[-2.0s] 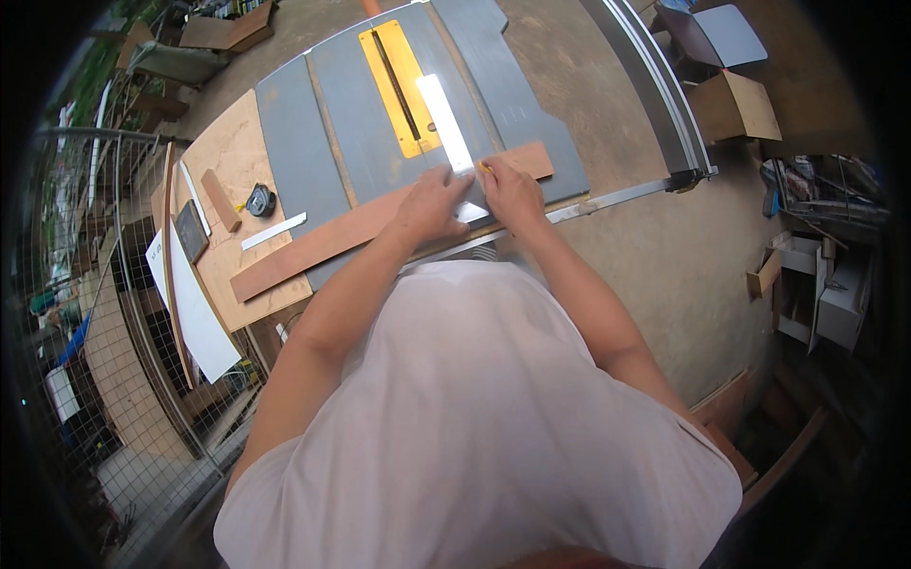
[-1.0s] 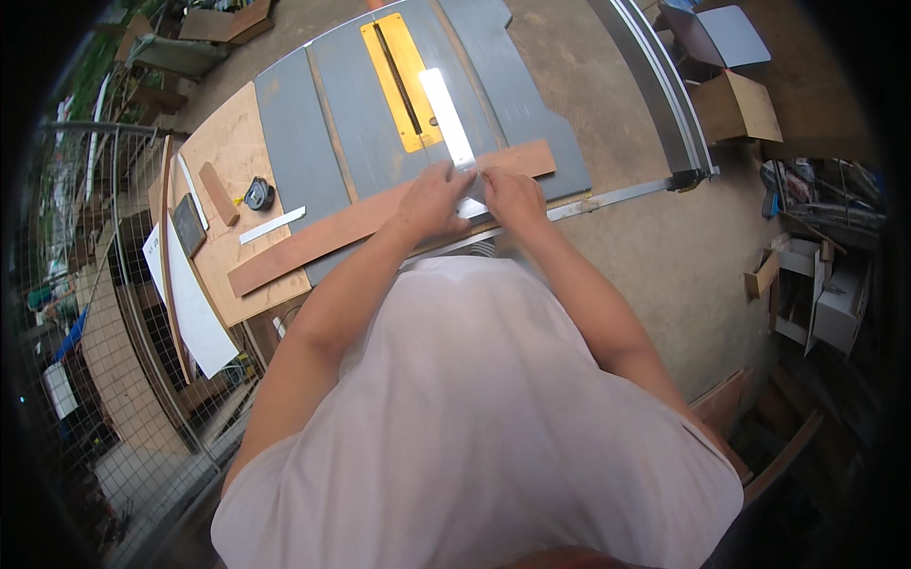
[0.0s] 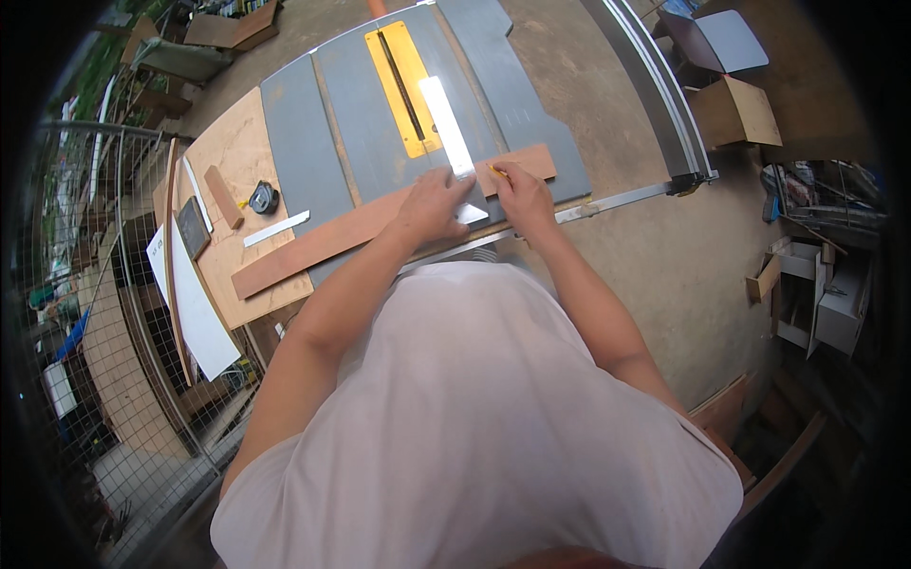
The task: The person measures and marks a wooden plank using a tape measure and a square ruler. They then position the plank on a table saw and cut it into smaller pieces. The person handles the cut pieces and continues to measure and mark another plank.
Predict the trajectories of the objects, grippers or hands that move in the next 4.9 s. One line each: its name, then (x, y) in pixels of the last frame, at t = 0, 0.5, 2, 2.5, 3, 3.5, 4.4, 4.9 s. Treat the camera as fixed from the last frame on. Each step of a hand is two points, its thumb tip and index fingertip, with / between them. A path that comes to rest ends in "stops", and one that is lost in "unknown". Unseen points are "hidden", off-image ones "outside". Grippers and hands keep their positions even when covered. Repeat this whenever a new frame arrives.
yellow pencil: (498, 171) (482, 167) (487, 168) (481, 169) (507, 193) (488, 169) (473, 171) (481, 173)
right hand: (502, 177)/(499, 166) (487, 174)/(485, 167) (491, 177)/(488, 164) (483, 177)/(482, 169) (513, 202)/(509, 194) (494, 175)/(491, 165) (479, 179)/(476, 171) (478, 179)/(478, 177)

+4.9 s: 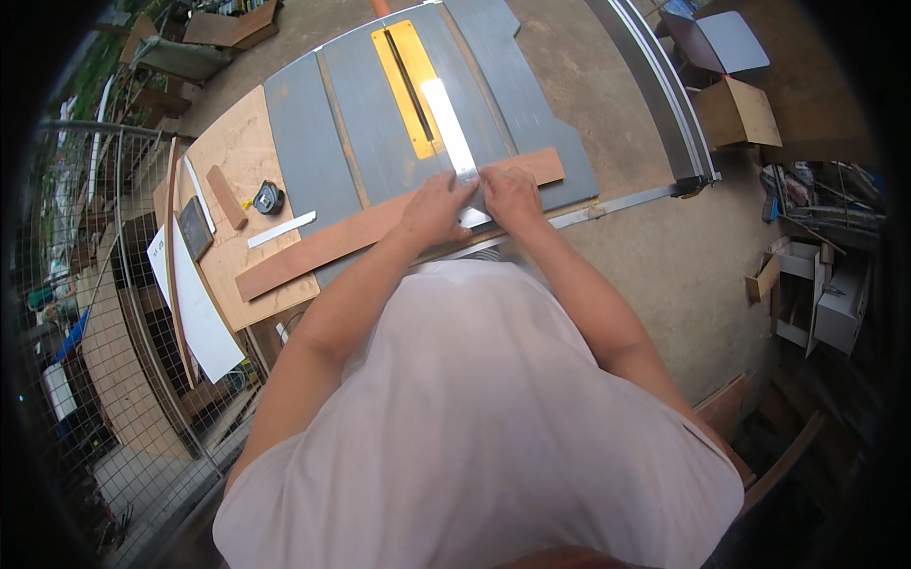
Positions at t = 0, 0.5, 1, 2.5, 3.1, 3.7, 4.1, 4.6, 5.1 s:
yellow pencil: (489, 175) (498, 178) (493, 172) (479, 174) (497, 170) (482, 175) (477, 174) (500, 192) (479, 174)
right hand: (487, 182)/(487, 179) (503, 185)/(498, 177) (499, 179)/(494, 169) (484, 180)/(485, 181) (501, 176)/(496, 167) (489, 178)/(486, 169) (481, 180)/(479, 172) (501, 198)/(498, 189) (483, 179)/(483, 172)

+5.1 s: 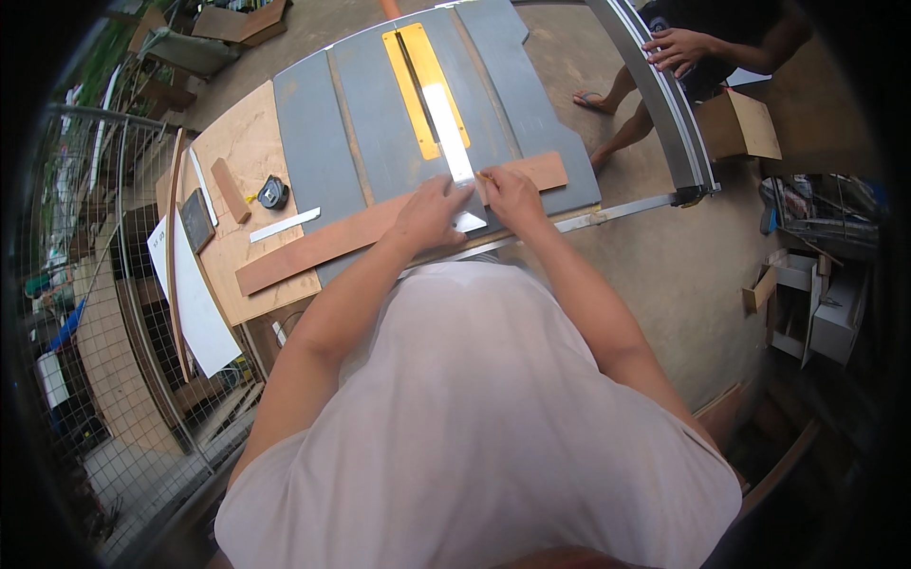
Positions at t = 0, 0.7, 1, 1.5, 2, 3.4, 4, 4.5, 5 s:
yellow pencil: (484, 176) (481, 178) (480, 178) (481, 176) (482, 175) (479, 178) (505, 211) (492, 213) (492, 209)
right hand: (487, 181)/(487, 175) (484, 181)/(484, 175) (484, 182)/(485, 176) (501, 226)/(500, 221) (486, 181)/(485, 174) (485, 183)/(483, 175) (511, 218)/(503, 207) (499, 220)/(490, 212) (496, 216)/(489, 208)

